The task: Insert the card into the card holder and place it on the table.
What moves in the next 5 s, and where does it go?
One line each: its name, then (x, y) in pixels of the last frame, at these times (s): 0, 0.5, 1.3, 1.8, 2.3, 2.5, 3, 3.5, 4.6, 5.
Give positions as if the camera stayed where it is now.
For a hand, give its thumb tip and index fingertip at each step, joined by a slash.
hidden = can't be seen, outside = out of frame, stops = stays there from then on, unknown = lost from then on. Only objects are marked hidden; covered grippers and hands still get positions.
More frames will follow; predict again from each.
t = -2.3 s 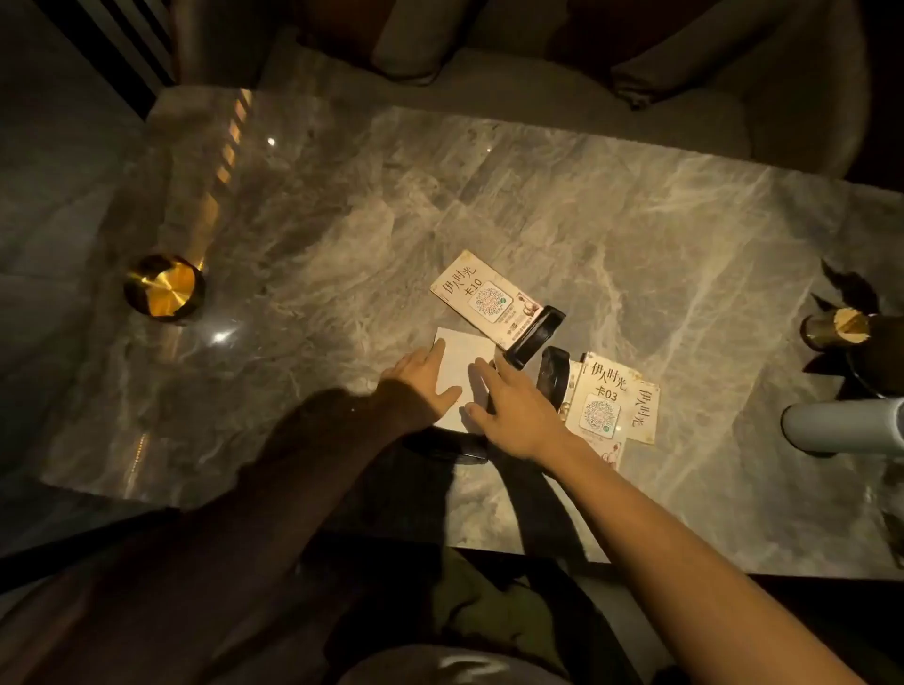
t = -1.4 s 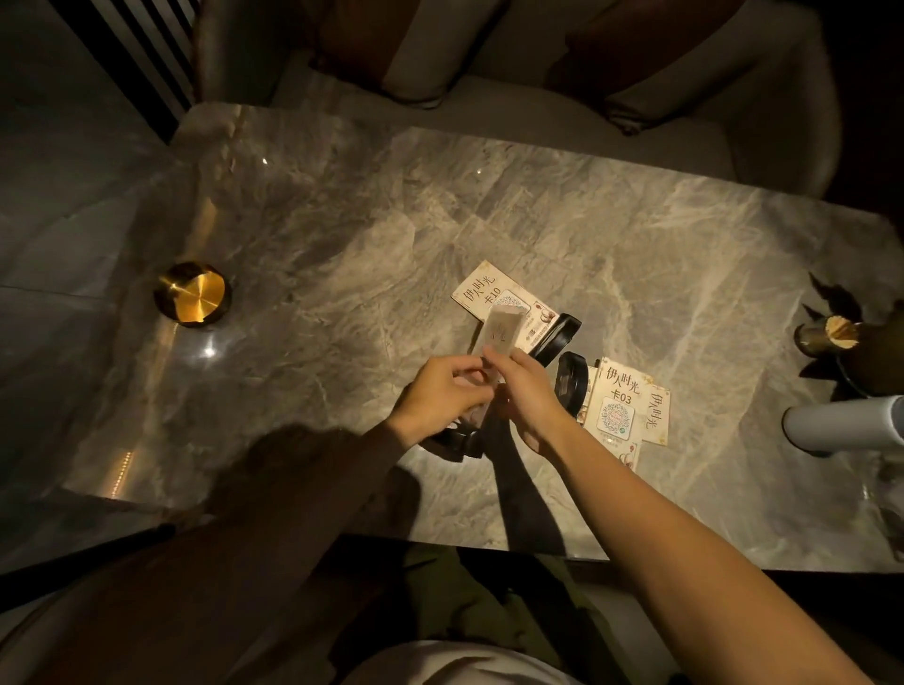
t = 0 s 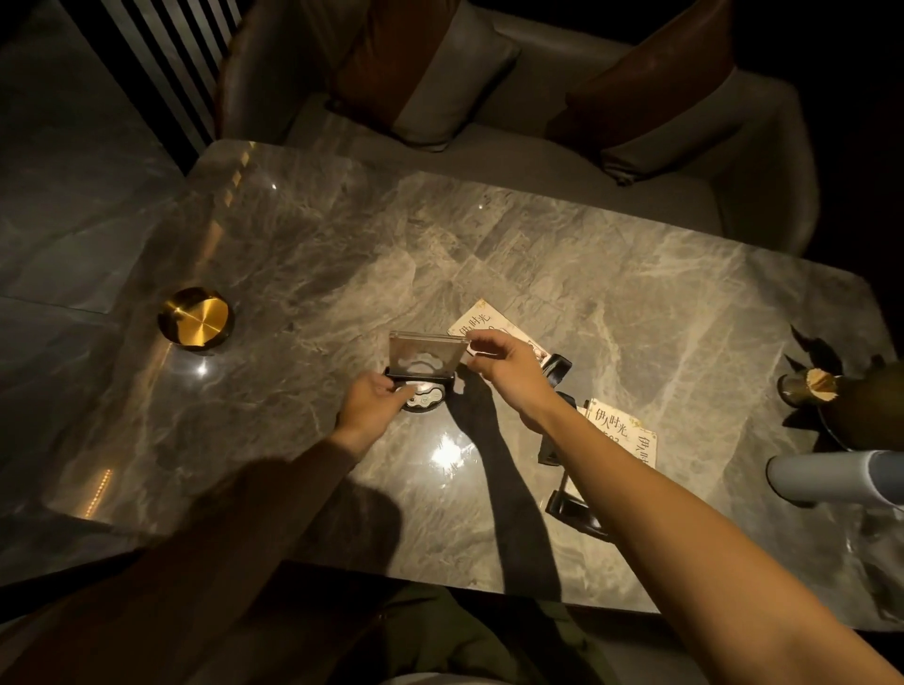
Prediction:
acrylic card holder with card 10: (500, 336) (500, 336) (528, 332) (556, 309) (545, 324) stops
acrylic card holder with card 03: (605, 445) (605, 445) (605, 445) (605, 445) (605, 445) (605, 445) (615, 461) (611, 470) (682, 380) (672, 337)
left hand: (425, 392)/(409, 399) (520, 371)/(503, 368) (515, 346)/(504, 347) (526, 314)/(524, 304) (538, 340)/(511, 337) (576, 381)/(553, 383) (586, 463)/(570, 447) (593, 511)/(586, 489) (649, 381)/(641, 376) (641, 339)/(641, 333)
right hand: (475, 362)/(471, 339) (551, 338)/(534, 313) (550, 333)/(546, 316) (572, 311)/(574, 302) (570, 335)/(567, 313) (603, 343)/(605, 324) (614, 477)/(618, 447) (605, 511)/(607, 484) (695, 396)/(697, 385) (685, 354)/(687, 351)

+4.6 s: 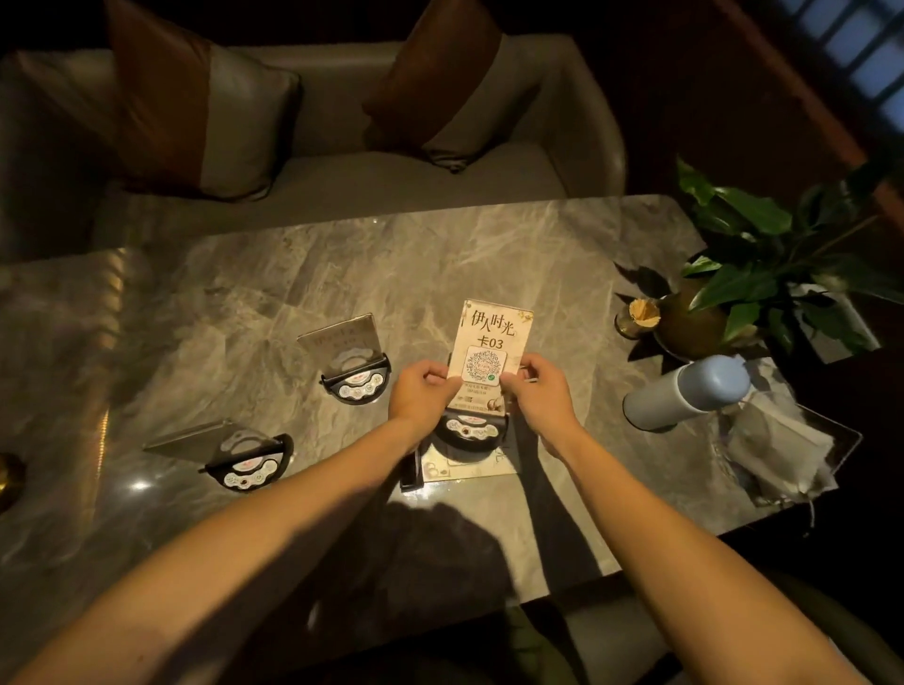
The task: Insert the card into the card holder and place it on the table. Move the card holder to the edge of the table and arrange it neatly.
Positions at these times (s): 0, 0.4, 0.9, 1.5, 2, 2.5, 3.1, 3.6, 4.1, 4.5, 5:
acrylic card holder with card 03: (483, 370) (471, 329) (464, 333) stops
acrylic card holder with card 09: (459, 463) (459, 463) (459, 463) (459, 451) (454, 464) (429, 454) (385, 424) (378, 438) (389, 427) stops
left hand: (459, 381)/(451, 379) (448, 338)/(445, 333) (443, 334)/(437, 333) (455, 443)/(454, 402) (433, 488)/(436, 434) (411, 459)/(405, 439) (376, 425)/(363, 429) (367, 441)/(358, 439) (489, 407)/(482, 391) (479, 315)/(427, 272) (451, 329)/(448, 316)
right hand: (507, 378)/(505, 367) (495, 337)/(494, 335) (488, 333)/(484, 330) (480, 439)/(496, 410) (454, 502)/(468, 467) (457, 457)/(479, 437) (426, 402)/(426, 401) (414, 423)/(408, 415) (484, 335)/(480, 296) (499, 307)/(501, 261) (482, 327)/(480, 314)

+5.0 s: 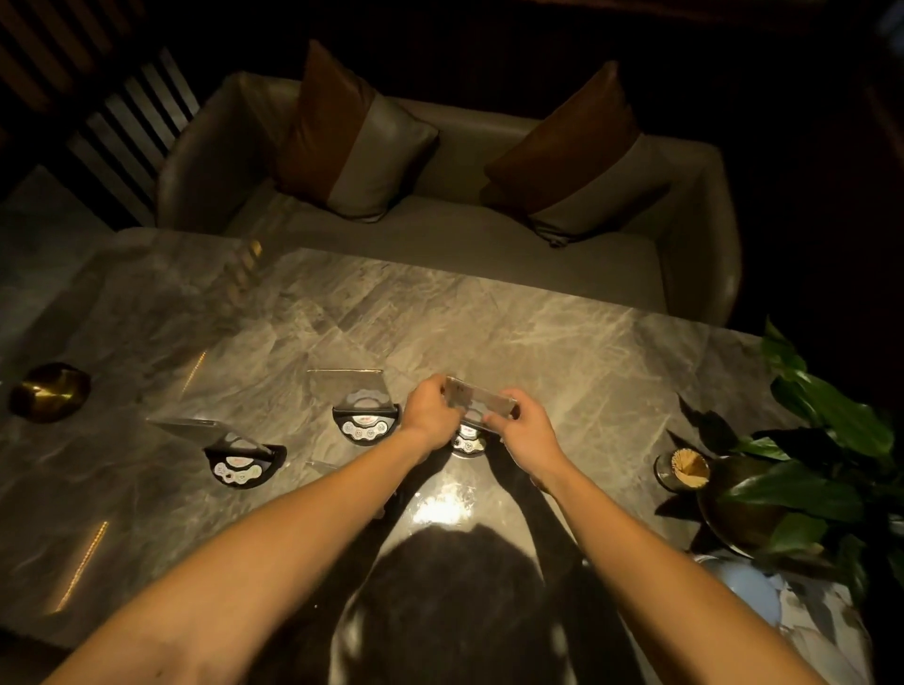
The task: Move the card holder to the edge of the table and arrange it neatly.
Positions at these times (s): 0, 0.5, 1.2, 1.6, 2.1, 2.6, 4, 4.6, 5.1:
acrylic card holder with card 03: (475, 412) (520, 396) (699, 274) (765, 289) (757, 327) (747, 332) (765, 326) stops
left hand: (460, 409)/(461, 395) (506, 372)/(506, 361) (700, 246)/(698, 239) (768, 264)/(765, 260) (764, 303)/(766, 298) (757, 308)/(760, 302) (634, 278)/(606, 244) (380, 377)/(352, 330) (339, 404)/(336, 392)
right hand: (489, 420)/(493, 405) (546, 383)/(542, 363) (777, 241)/(776, 223) (838, 265)/(837, 250) (826, 305)/(822, 295) (818, 311)/(814, 302) (648, 300)/(658, 248) (396, 402)/(425, 334) (374, 403)/(371, 384)

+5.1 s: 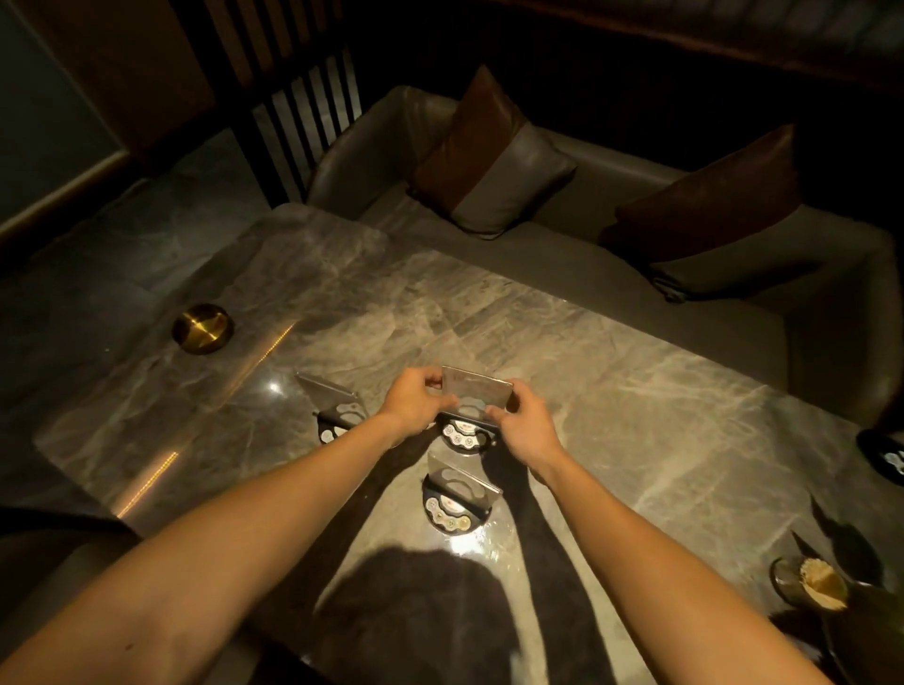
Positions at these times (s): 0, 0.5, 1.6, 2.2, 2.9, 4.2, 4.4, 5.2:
acrylic card holder with card 10: (470, 405) (579, 371) (825, 405) (822, 406) (838, 405) stops
acrylic card holder with card 09: (460, 494) (460, 494) (460, 494) (460, 494) (460, 494) (558, 448) (635, 422) (764, 364)
left hand: (456, 405)/(457, 393) (572, 353)/(573, 350) (846, 379)/(836, 374) (842, 384)/(825, 368) (648, 369)/(620, 347) (548, 431)/(545, 431) (631, 400)/(630, 396) (766, 342)/(765, 337)
right hand: (491, 413)/(491, 394) (618, 364)/(615, 351) outside (901, 407)/(898, 394) (659, 413)/(665, 367) (600, 450)/(597, 434) (683, 419)/(681, 402) (814, 358)/(810, 356)

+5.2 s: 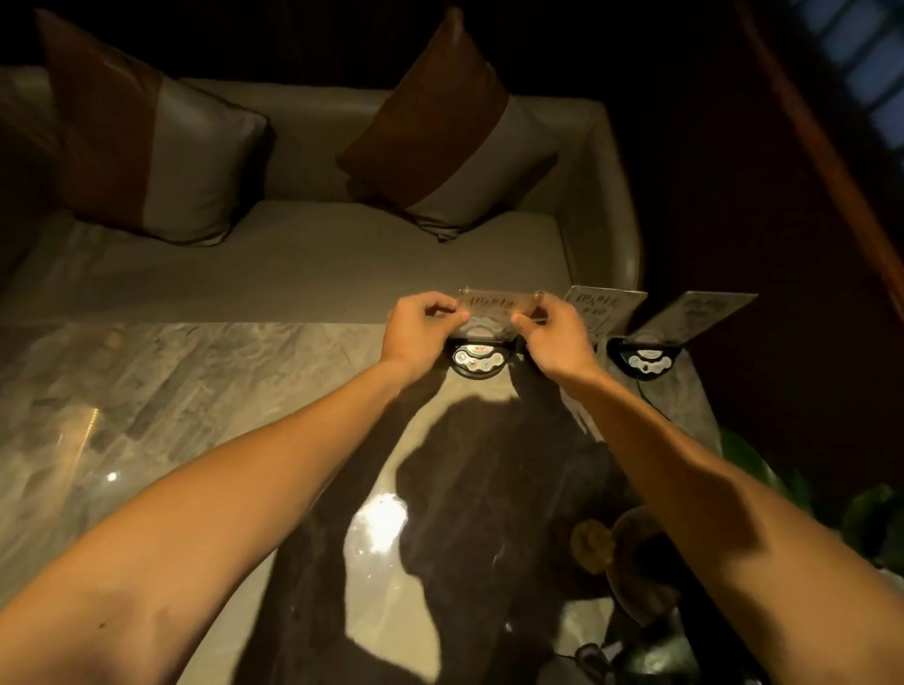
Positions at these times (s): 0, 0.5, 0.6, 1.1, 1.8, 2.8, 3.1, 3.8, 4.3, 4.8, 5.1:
acrylic card holder with black base: outside outside outside outside outside (173, 489) (324, 383) (397, 322) (406, 324) (431, 322) (429, 322)
left hand: (465, 317)/(462, 313) (467, 323)/(467, 310) (465, 328)/(464, 311) (320, 380)/(309, 344) outside (126, 479)/(109, 480) (299, 369)/(285, 367) (376, 316)/(365, 310) (421, 302)/(419, 288) (452, 300)/(450, 290) (443, 301)/(436, 297)
right hand: (517, 316)/(515, 312) (522, 328)/(520, 315) (521, 337)/(521, 325) (355, 398)/(384, 345) outside (198, 456)/(182, 463) (353, 347)/(346, 346) (439, 301)/(430, 277) (521, 308)/(512, 299) (532, 301)/(521, 298) (527, 302)/(515, 296)

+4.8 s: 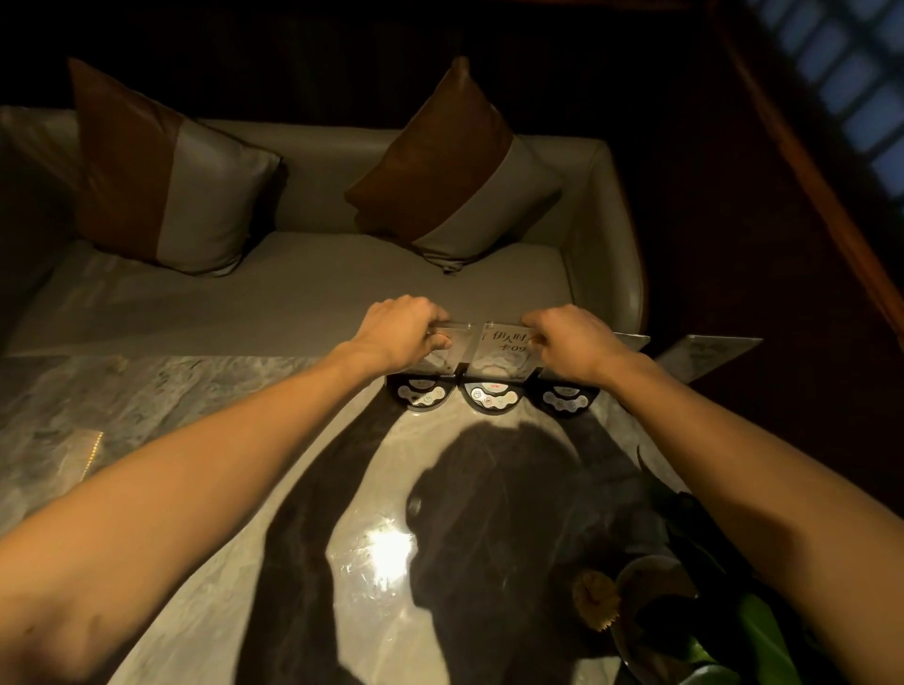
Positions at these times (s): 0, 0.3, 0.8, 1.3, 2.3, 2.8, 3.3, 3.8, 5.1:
acrylic card holder with black base: (431, 362) (429, 361) (427, 360) (426, 360) (417, 348) stops
acrylic card holder with card 03: (699, 360) (699, 360) (699, 360) (699, 360) (699, 360) (671, 376) (658, 382) (656, 371) (654, 375)
left hand: (452, 341)/(450, 330) (443, 342)/(436, 337) (442, 340)/(439, 335) (442, 348)/(441, 310) (560, 349)/(563, 315) (603, 346)/(596, 339) (607, 345)/(599, 339) (607, 343)/(603, 339) (609, 344)/(605, 334)
right hand: (532, 343)/(522, 339) (528, 344)/(515, 337) (524, 343)/(515, 340) (549, 345)/(541, 304) (622, 350)/(611, 319) (705, 358)/(692, 350) (694, 365)/(683, 356) (692, 356)/(680, 342) (682, 363)/(661, 349)

